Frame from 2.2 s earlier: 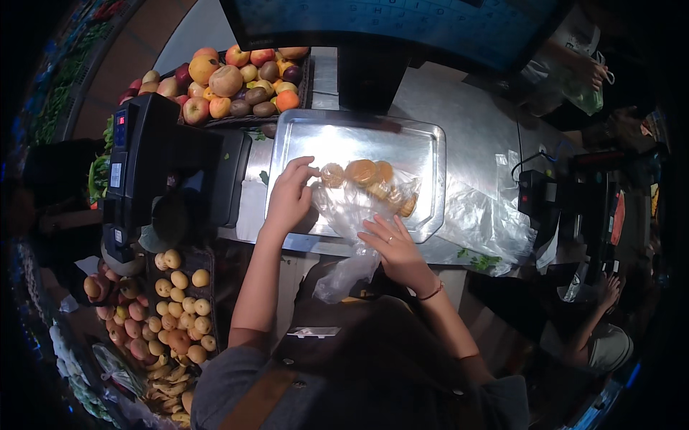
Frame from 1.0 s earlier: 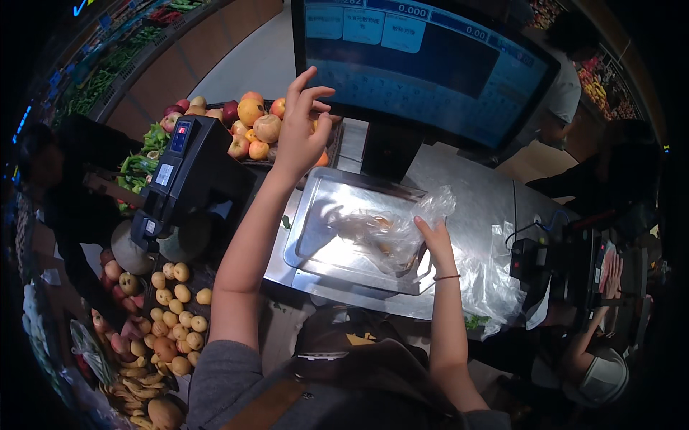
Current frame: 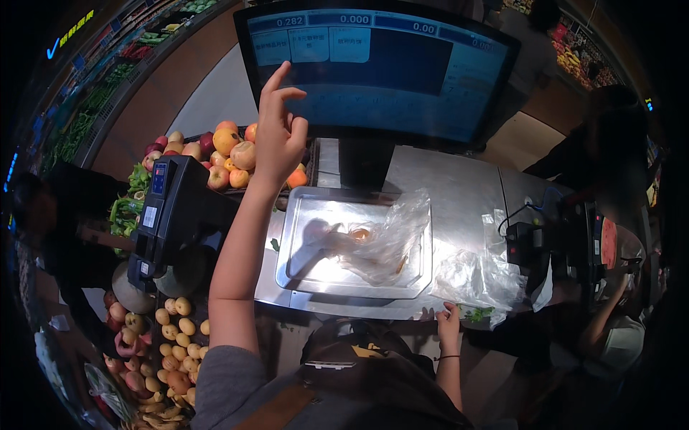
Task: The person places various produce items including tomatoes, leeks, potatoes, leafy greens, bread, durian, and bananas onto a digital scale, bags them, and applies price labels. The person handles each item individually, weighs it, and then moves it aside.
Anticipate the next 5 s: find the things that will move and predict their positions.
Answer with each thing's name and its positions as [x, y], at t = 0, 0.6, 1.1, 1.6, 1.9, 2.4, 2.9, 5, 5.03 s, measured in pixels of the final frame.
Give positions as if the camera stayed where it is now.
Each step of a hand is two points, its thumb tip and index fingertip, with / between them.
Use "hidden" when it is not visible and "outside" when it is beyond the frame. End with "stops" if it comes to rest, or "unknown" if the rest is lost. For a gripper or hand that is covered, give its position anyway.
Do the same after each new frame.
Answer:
left hand: [293, 119]/[299, 99] [298, 190]/[303, 193] [300, 184]/[308, 174] [294, 206]/[299, 203] [307, 216]/[308, 220] [299, 208]/[302, 207] [311, 197]/[316, 194] [340, 171]/[343, 172] [341, 173]/[348, 173]
right hand: [435, 314]/[442, 305] [395, 324]/[407, 317] [344, 384]/[342, 381] [351, 394]/[342, 395] [352, 411]/[346, 408] [390, 406]/[385, 402] [413, 396]/[407, 390] [391, 348]/[387, 342] [390, 349]/[386, 342]

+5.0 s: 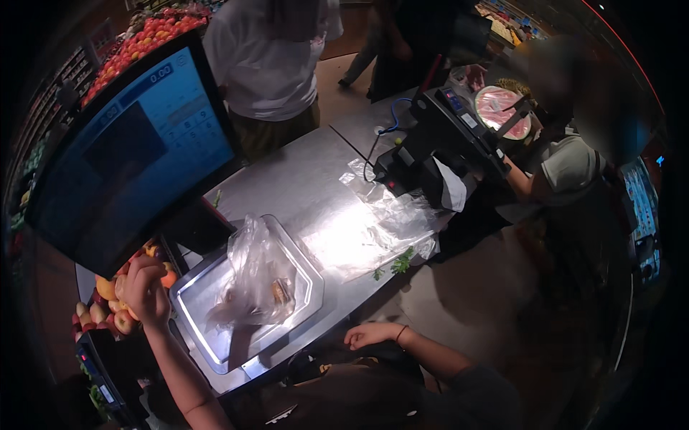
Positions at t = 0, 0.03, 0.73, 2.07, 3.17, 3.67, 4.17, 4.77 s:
left hand: [156, 276]/[157, 276] [158, 276]/[160, 274] [185, 300]/[189, 299] [374, 332]/[373, 329] [252, 312]/[252, 314] [190, 296]/[191, 295] [243, 350]/[246, 354] [248, 353]/[252, 358]
right hand: [353, 348]/[347, 345] [353, 349]/[347, 345] [346, 346]/[343, 337] [333, 347]/[324, 347] [345, 340]/[329, 340] [347, 343]/[331, 346] [340, 347]/[327, 348] [342, 347]/[327, 347]

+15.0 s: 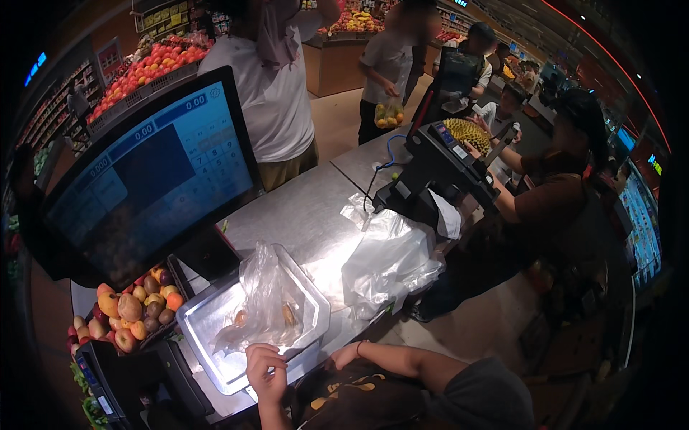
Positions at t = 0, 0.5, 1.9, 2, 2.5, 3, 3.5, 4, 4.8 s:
clear bag of round brown pastries: [262, 307] [262, 307] [251, 311] [252, 312] [254, 314] [253, 317] [224, 322] [216, 326] [232, 317]
left hand: [282, 361]/[282, 366] [282, 359]/[283, 365] [247, 339]/[247, 331] [247, 340]/[248, 332] [249, 344]/[248, 336] [245, 344]/[246, 339] [233, 343]/[228, 334] [232, 347]/[224, 336] [254, 350]/[219, 331]
right hand: [342, 371]/[327, 371] [344, 370]/[335, 371] [246, 345]/[233, 332] [247, 346]/[233, 333] [248, 349]/[237, 342] [244, 354]/[231, 345] [241, 354]/[222, 340] [237, 357]/[217, 344] [235, 352]/[224, 341]

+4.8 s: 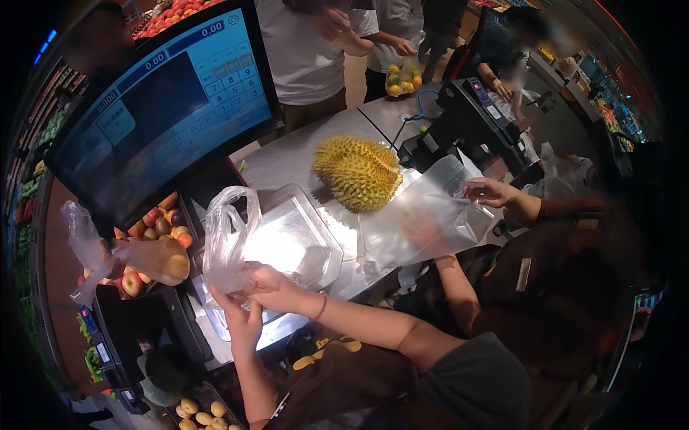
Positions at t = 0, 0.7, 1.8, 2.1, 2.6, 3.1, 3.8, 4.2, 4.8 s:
clear bag of round brown pastries: [237, 258] [293, 255] [358, 266] [360, 258] [377, 253] [383, 203] [325, 224] [395, 254] [446, 269]
clear bag of pale yellow fruit: [145, 258] [136, 299] [255, 249] [261, 259] [260, 255] [253, 260] stops
left hand: [255, 295]/[221, 272] [182, 292]/[143, 305] [261, 255]/[257, 243] [277, 266]/[271, 235] [291, 281]/[284, 236] [351, 334]/[353, 259] [366, 281]/[368, 268] [273, 229]/[261, 192] [143, 169]/[133, 150]
right hand: [234, 296]/[224, 283] [292, 234]/[283, 250] [409, 213]/[392, 232] [409, 204]/[393, 223] [414, 214]/[399, 230] [370, 268]/[365, 259] [406, 300]/[388, 226] [470, 214]/[455, 232] [495, 244]/[484, 256]

